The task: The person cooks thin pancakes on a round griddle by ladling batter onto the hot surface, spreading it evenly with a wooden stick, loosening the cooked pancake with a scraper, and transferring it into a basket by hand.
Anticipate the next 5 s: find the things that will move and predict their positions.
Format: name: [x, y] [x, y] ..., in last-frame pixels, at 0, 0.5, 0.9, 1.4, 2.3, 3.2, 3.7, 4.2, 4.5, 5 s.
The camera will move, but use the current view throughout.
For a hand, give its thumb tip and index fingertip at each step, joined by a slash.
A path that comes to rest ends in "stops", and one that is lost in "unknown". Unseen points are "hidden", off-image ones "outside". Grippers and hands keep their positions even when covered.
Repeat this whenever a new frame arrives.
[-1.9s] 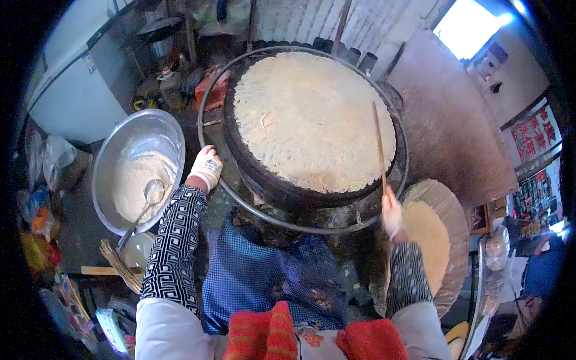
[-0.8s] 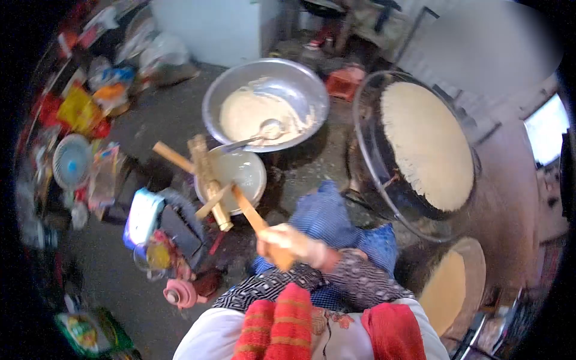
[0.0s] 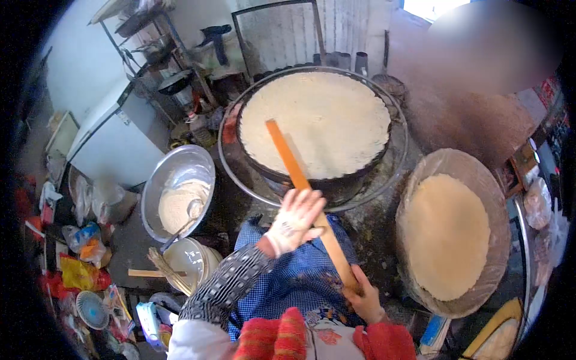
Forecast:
long flat orange wooden spreader: [313, 207] [324, 189] [276, 188] [328, 171] [289, 186] [314, 147] [254, 188] [297, 186] [269, 183] [287, 177]
left hand: [321, 234]/[319, 200] [324, 199]/[320, 164] [279, 202]/[266, 165] [326, 172]/[324, 141] [310, 217]/[301, 212] [323, 155]/[314, 135] [264, 201]/[249, 170] [295, 188]/[293, 170] [240, 191]/[232, 171] [306, 219]/[300, 206]
right hand: [343, 290]/[355, 266] [339, 254]/[342, 243] [310, 256]/[314, 233] [336, 225]/[341, 214] [321, 246]/[324, 228] [334, 209]/[337, 199] [301, 249]/[300, 229] [318, 260]/[322, 248] [311, 243]/[315, 229] [324, 239]/[331, 223]

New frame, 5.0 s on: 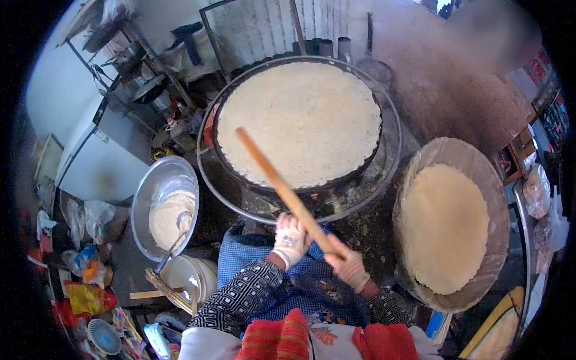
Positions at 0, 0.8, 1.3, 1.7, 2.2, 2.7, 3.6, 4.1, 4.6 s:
long flat orange wooden spreader: [286, 193] [267, 185] [347, 213] [280, 204] [308, 206] [311, 210] [277, 186] [364, 202] [288, 167]
left hand: [310, 236]/[302, 222] [262, 184]/[251, 154] [345, 227]/[341, 187] [248, 207]/[233, 185] [308, 224]/[296, 198] [310, 214]/[302, 178] [311, 236]/[303, 221] [361, 202]/[368, 165] [280, 160]/[273, 132]
right hand: [332, 257]/[338, 238] [301, 247]/[302, 231] [362, 303]/[368, 287] [327, 277]/[328, 259] [348, 291]/[353, 272] [343, 291]/[342, 278] [326, 244]/[330, 224] [356, 283]/[367, 267] [309, 221]/[311, 207]

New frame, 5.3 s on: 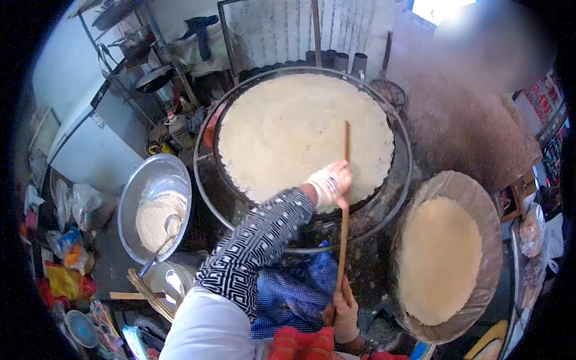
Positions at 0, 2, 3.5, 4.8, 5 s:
long flat orange wooden spreader: [345, 211] hidden [311, 236] [343, 213] [209, 265]
round rotating griddle with metal ring: [305, 148] [305, 148] [305, 148] [287, 159] [285, 167]

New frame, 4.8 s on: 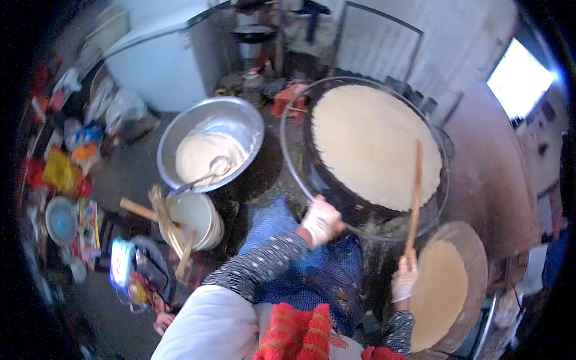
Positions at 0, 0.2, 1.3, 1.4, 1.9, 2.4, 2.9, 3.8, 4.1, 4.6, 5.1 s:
long flat orange wooden spreader: [416, 205] [288, 206] hidden hidden hidden [191, 268] stops
blue scraper: outside outside outside outside outside [358, 245] [350, 207] [326, 210] [332, 208] stops
left hand: [340, 230]/[331, 221] [348, 279]/[351, 268] [303, 229]/[287, 221] [301, 226]/[286, 219] [301, 236]/[291, 223] [290, 230]/[282, 219] [256, 144]/[261, 135] [305, 273]/[313, 257] [273, 240]/[272, 221] [267, 234]/[262, 214] [274, 244]/[270, 225]
right hand: [402, 261]/[409, 253] [340, 275]/[343, 256] outside outside outside [369, 260]/[371, 249] [353, 215]/[354, 205] [329, 207]/[329, 207] [337, 209]/[339, 210] [344, 202]/[344, 202] [345, 205]/[346, 204]

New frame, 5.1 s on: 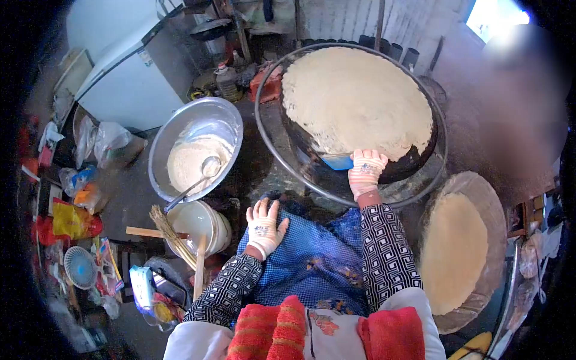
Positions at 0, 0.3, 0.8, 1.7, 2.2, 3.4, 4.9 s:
blue scraper: [342, 161] [340, 164] [330, 169] [314, 152] [321, 150] [336, 170] hidden
large thin pale pancake: [357, 103] [357, 103] [357, 103] [371, 122] [367, 123] [379, 141] [392, 183]
left hand: [285, 221]/[275, 201] [258, 201]/[247, 188] [250, 135]/[257, 123] [292, 240]/[286, 224] [292, 238]/[286, 222] [314, 280]/[317, 264] [300, 313]/[299, 302]
right hand: [354, 159]/[355, 158] [350, 160]/[350, 159] [340, 176]/[335, 166] [323, 161]/[325, 149] [330, 160]/[331, 149] [341, 176]/[342, 172] [400, 203]/[403, 197]

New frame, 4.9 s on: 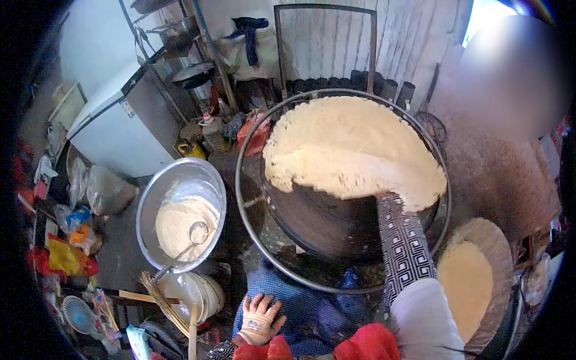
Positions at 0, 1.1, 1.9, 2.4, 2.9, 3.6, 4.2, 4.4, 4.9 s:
round rotating griddle with metal ring: [348, 180] [348, 180] [348, 180] [319, 218] [316, 226] [316, 226] [340, 229] [340, 224] [370, 225]
large thin pale pancake: [354, 150] [333, 206] [333, 206] [319, 213] [315, 213] [316, 247] [447, 339] stops

